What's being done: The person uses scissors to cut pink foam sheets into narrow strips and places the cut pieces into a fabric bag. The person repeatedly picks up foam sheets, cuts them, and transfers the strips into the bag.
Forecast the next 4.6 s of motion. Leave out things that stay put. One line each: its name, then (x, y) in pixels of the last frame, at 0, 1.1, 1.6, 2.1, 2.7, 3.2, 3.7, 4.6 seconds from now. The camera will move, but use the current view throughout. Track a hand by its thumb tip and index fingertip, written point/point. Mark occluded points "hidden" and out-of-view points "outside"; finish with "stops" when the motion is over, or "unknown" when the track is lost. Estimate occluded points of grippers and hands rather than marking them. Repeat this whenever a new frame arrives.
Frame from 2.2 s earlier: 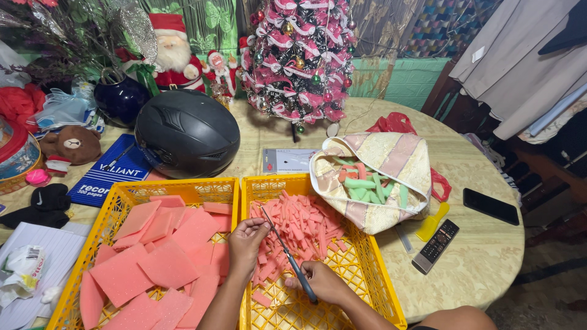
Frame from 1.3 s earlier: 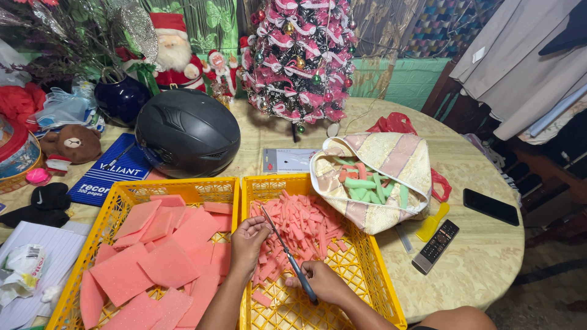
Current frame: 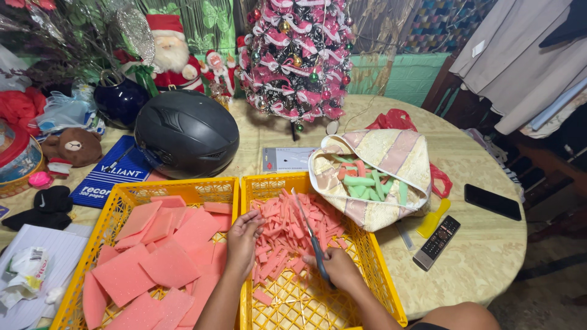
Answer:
scissors: (313, 238) (311, 276) (318, 297) stops
bunch of pink foam strips: (294, 227) (294, 227) (294, 227) (290, 233) (307, 220) (331, 219) stops
left hand: (256, 220)/(256, 212) (242, 220)/(242, 215) (249, 222)/(248, 216) (264, 234)/(267, 218) (279, 216)/(276, 213) (316, 187)/(316, 179) (312, 182)/(312, 165) (321, 192)/(325, 152)
right hand: (306, 259)/(324, 269) (341, 287)/(336, 281) (330, 280)/(335, 281) (281, 226)/(299, 193) (305, 217)/(303, 204) (318, 248)/(317, 208) (383, 175)/(383, 174) (416, 157)/(413, 138)

